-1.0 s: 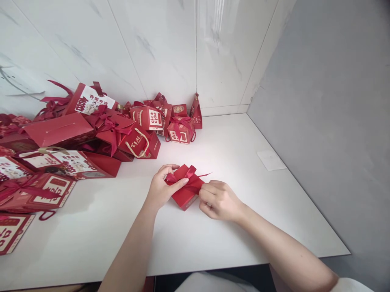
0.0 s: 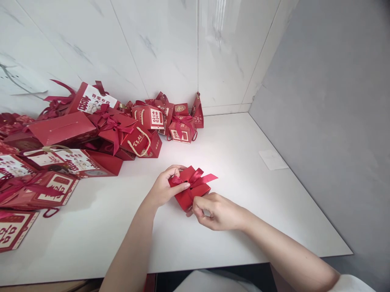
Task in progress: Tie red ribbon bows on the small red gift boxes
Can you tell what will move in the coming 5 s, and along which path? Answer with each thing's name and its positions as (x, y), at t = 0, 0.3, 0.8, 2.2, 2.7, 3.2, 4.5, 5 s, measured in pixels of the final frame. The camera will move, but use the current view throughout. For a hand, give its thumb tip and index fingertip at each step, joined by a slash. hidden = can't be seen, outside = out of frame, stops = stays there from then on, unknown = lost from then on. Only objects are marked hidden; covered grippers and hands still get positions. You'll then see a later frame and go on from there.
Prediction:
small red gift box with ribbon bow: (190, 188) (192, 189) (192, 189) (191, 192) (194, 194) stops
left hand: (189, 183)/(175, 183) (191, 185)/(177, 184) (194, 186)/(179, 185) (187, 186)/(178, 192) (188, 183)/(175, 193) (186, 178)/(184, 193) (194, 186)/(178, 195) (191, 186)/(187, 186)
right hand: (201, 215)/(206, 219) (202, 220)/(206, 224) (200, 220)/(198, 227) (208, 176)/(213, 187) (207, 175)/(199, 173) (203, 191)/(206, 186) (207, 186)/(217, 194) (208, 194)/(207, 194)

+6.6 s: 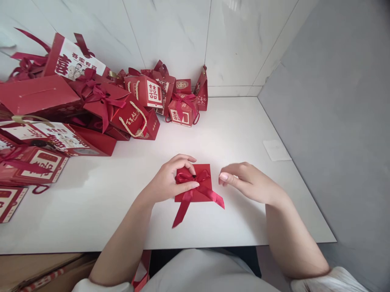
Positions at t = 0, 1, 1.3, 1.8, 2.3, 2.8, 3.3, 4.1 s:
left hand: (197, 183)/(193, 176) (191, 183)/(193, 176) (180, 182)/(190, 170) (187, 180)/(183, 180) (191, 181)/(183, 190) (191, 176)/(178, 187) (183, 174)/(171, 186) (181, 163)/(182, 180)
right hand: (216, 177)/(223, 191) (217, 197)/(226, 202) (211, 173)/(202, 160) (203, 177)/(205, 176) (204, 186)/(206, 190) (206, 176)/(207, 189) (208, 172)/(210, 185) (215, 166)/(214, 169)

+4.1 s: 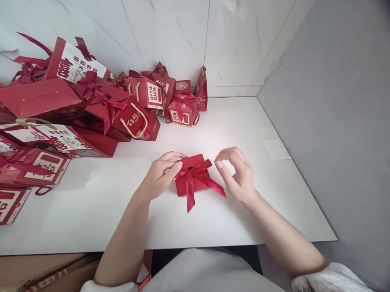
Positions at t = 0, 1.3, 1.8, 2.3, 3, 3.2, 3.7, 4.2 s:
left hand: (182, 164)/(183, 180) (192, 171)/(173, 177) (194, 173)/(174, 177) (188, 165)/(187, 181) (190, 172)/(177, 182) (192, 172)/(181, 184) (188, 166)/(185, 179) (185, 163)/(185, 177)
right hand: (215, 165)/(214, 169) (196, 205)/(212, 214) (203, 215)/(221, 224) (213, 167)/(213, 170) (208, 168)/(220, 182) (206, 167)/(219, 180) (209, 162)/(220, 176) (208, 160)/(220, 174)

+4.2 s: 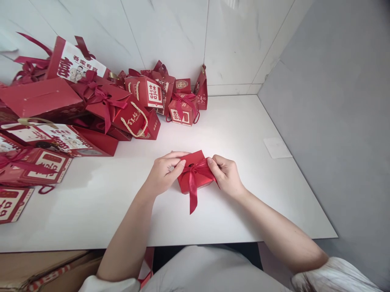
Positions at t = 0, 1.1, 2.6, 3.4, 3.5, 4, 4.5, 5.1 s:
small red gift box with ribbon bow: (195, 172) (189, 178) (191, 145) (198, 142) (198, 140) (197, 138) stops
left hand: (185, 162)/(185, 176) (191, 174)/(181, 139) unknown
right hand: (208, 159)/(220, 172) (205, 199)/(203, 146) (205, 157)/(204, 136) (210, 159)/(209, 137) (210, 159)/(210, 136) (208, 155)/(210, 136) (209, 153)/(209, 136) (212, 151)/(213, 136)

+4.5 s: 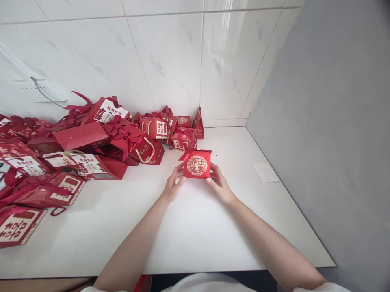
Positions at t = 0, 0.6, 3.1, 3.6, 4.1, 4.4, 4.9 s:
left hand: (184, 176)/(185, 163) (188, 178)/(187, 164) (178, 166)/(184, 164) (178, 166)/(184, 163) (182, 169)/(186, 165) (186, 171)/(189, 166) (188, 174)/(187, 166)

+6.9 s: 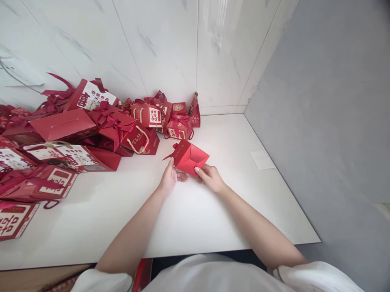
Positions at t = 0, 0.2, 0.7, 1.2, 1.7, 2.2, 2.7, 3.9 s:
small red gift box with ribbon bow: (190, 158) (191, 158) (192, 158) (192, 155) (191, 153) (189, 154) (190, 157) (182, 154)
left hand: (174, 156)/(187, 160) (174, 155)/(188, 168) (175, 156)/(187, 169) (172, 156)/(184, 155) (172, 156)/(186, 161) (179, 165)/(182, 155) (178, 164)/(184, 157) (159, 156)/(185, 154)
right hand: (195, 168)/(195, 173) (197, 167)/(199, 175) (200, 166)/(202, 175) (198, 167)/(202, 169) (201, 169)/(192, 163) (199, 173)/(185, 168) (196, 174)/(192, 164) (199, 164)/(202, 163)

